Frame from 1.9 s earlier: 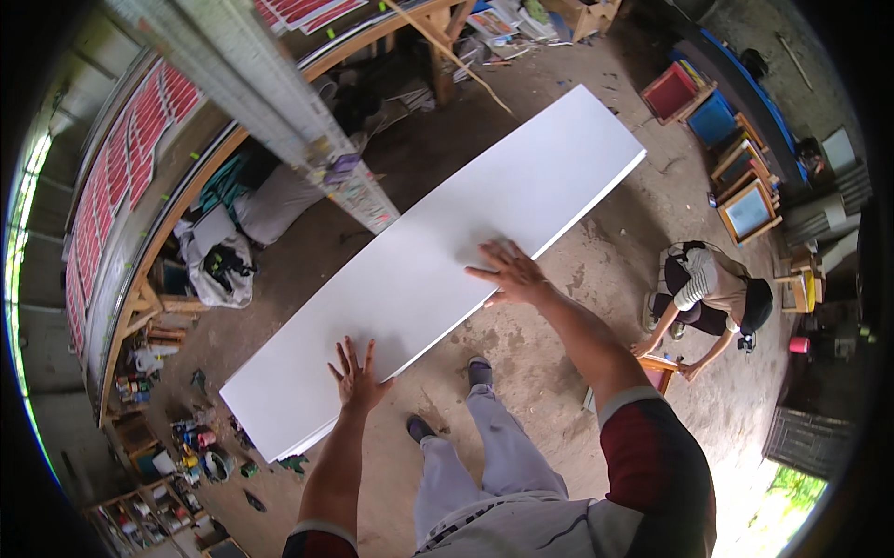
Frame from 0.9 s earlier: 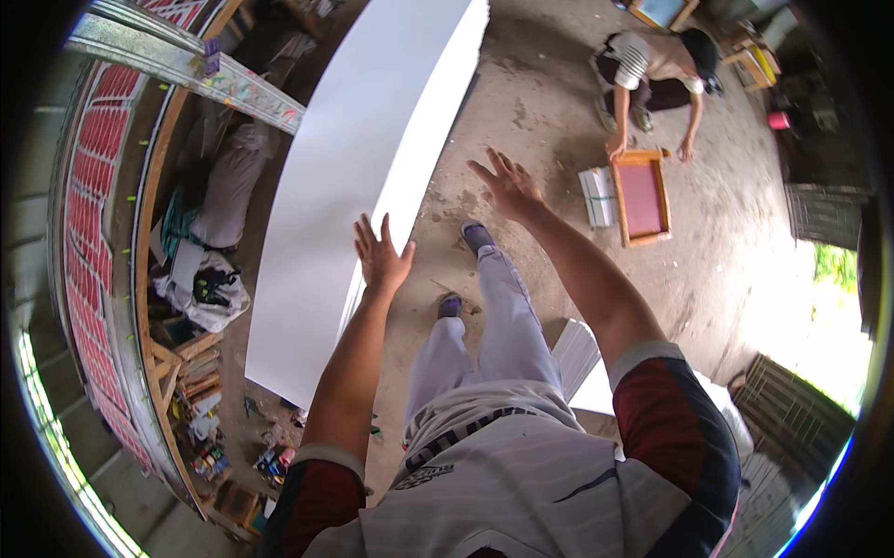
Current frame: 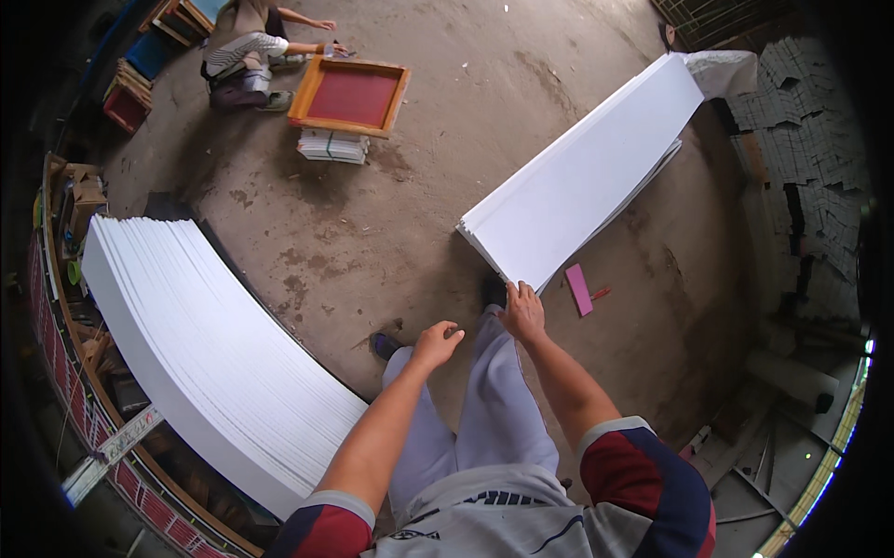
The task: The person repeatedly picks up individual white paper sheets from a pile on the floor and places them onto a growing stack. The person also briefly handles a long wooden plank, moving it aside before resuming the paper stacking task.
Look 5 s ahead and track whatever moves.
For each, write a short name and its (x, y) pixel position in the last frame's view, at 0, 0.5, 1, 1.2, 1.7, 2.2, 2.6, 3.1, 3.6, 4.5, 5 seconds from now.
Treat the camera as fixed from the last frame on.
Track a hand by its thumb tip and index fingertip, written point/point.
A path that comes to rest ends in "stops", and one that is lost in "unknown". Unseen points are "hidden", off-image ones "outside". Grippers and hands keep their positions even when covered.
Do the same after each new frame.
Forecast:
bunch of long white sheets: (594, 170) (594, 170) (578, 175) (582, 167) (550, 215) (558, 229) (512, 236) (451, 272) (325, 348) (217, 480) (167, 409)
left hand: (462, 332)/(453, 324) (500, 269)/(480, 277) (538, 259)/(521, 275) (535, 257)/(520, 268) (419, 335)/(416, 329) (444, 326)/(434, 301) (368, 364)/(364, 340) (383, 367)/(379, 336) (315, 460)/(299, 436) (323, 548)/(299, 553) (278, 477)/(254, 484)
right hand: (497, 313)/(509, 280) (503, 285)/(507, 260) (527, 290)/(529, 265) (536, 288)/(535, 263) (548, 282)/(539, 263) (466, 306)/(466, 302) (541, 257)/(533, 247) (564, 260)/(551, 238) (520, 238)/(487, 228) (182, 360)/(161, 380) (132, 320)/(124, 346)

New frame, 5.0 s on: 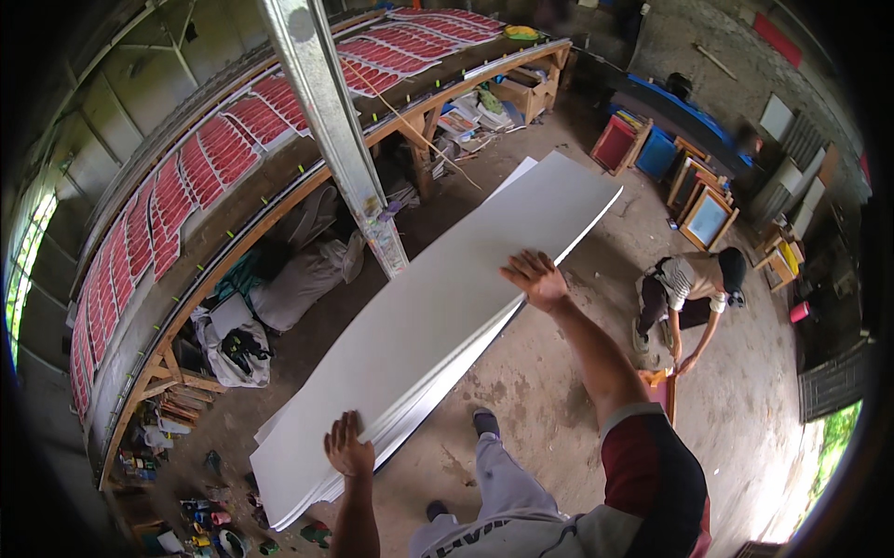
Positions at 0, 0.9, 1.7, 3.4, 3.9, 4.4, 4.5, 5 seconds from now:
left hand: (366, 440)/(352, 413) (410, 411)/(409, 381) (428, 417)/(417, 381) (483, 505)/(487, 485) (509, 556)/(510, 544) outside/(518, 557) stops
right hand: (527, 285)/(502, 270) (540, 270)/(516, 258) (498, 345)/(471, 318) (510, 515)/(530, 498) (525, 557)/(547, 555) (532, 552)/(562, 551) (532, 552)/(562, 550) outside/(560, 551)

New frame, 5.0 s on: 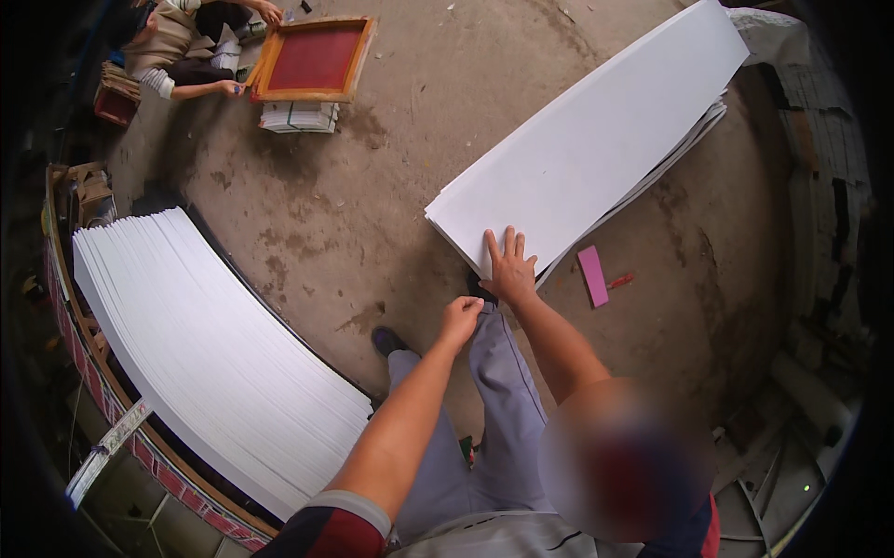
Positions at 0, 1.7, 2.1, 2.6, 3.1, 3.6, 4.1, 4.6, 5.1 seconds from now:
bunch of long white sheets: (594, 151) (610, 275) (443, 345) (232, 439) (207, 499) (158, 503) (129, 426) (142, 391) (170, 376)
left hand: (483, 300)/(480, 301) (352, 386)/(340, 361) (273, 413)/(270, 393) (236, 448)/(229, 426) (229, 516)/(220, 507) (242, 537)/(217, 527) (233, 471)/(208, 461) (249, 437)/(222, 422) unknown
right hand: (488, 285)/(491, 230) (404, 359)/(390, 341) (508, 299)/(492, 276) (411, 336)/(380, 316) (251, 351)/(234, 347) (120, 376)/(113, 392) (125, 337)/(122, 361) (138, 307)/(138, 332) (134, 292)/(134, 318)

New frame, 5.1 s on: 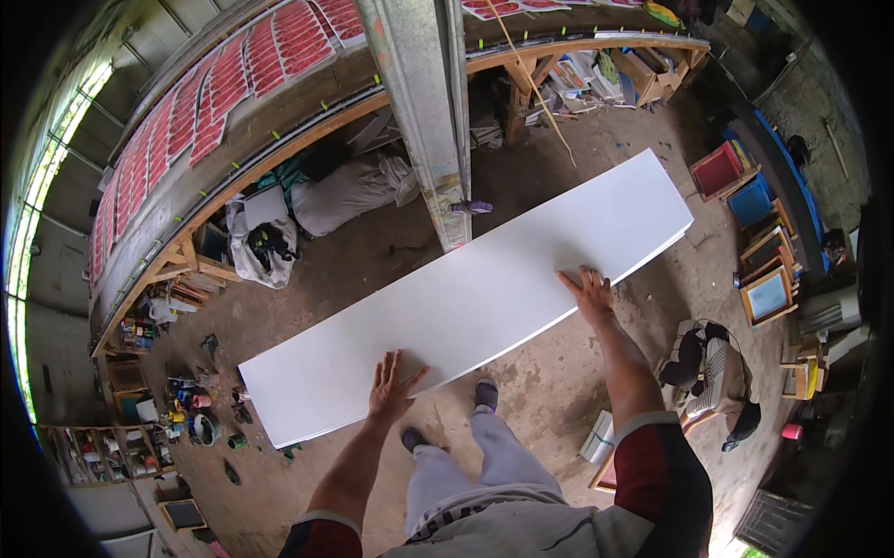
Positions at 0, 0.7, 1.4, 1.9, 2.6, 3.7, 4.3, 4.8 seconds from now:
bunch of long white sheets: (478, 304) (480, 297) (528, 276) (521, 281) (479, 299) stops
right hand: (585, 295)/(560, 269) (516, 354)/(500, 315) (536, 337)/(517, 333) (559, 314)/(535, 308) (473, 403)/(477, 393) (466, 530)/(487, 542) (468, 550)/(486, 553) outside

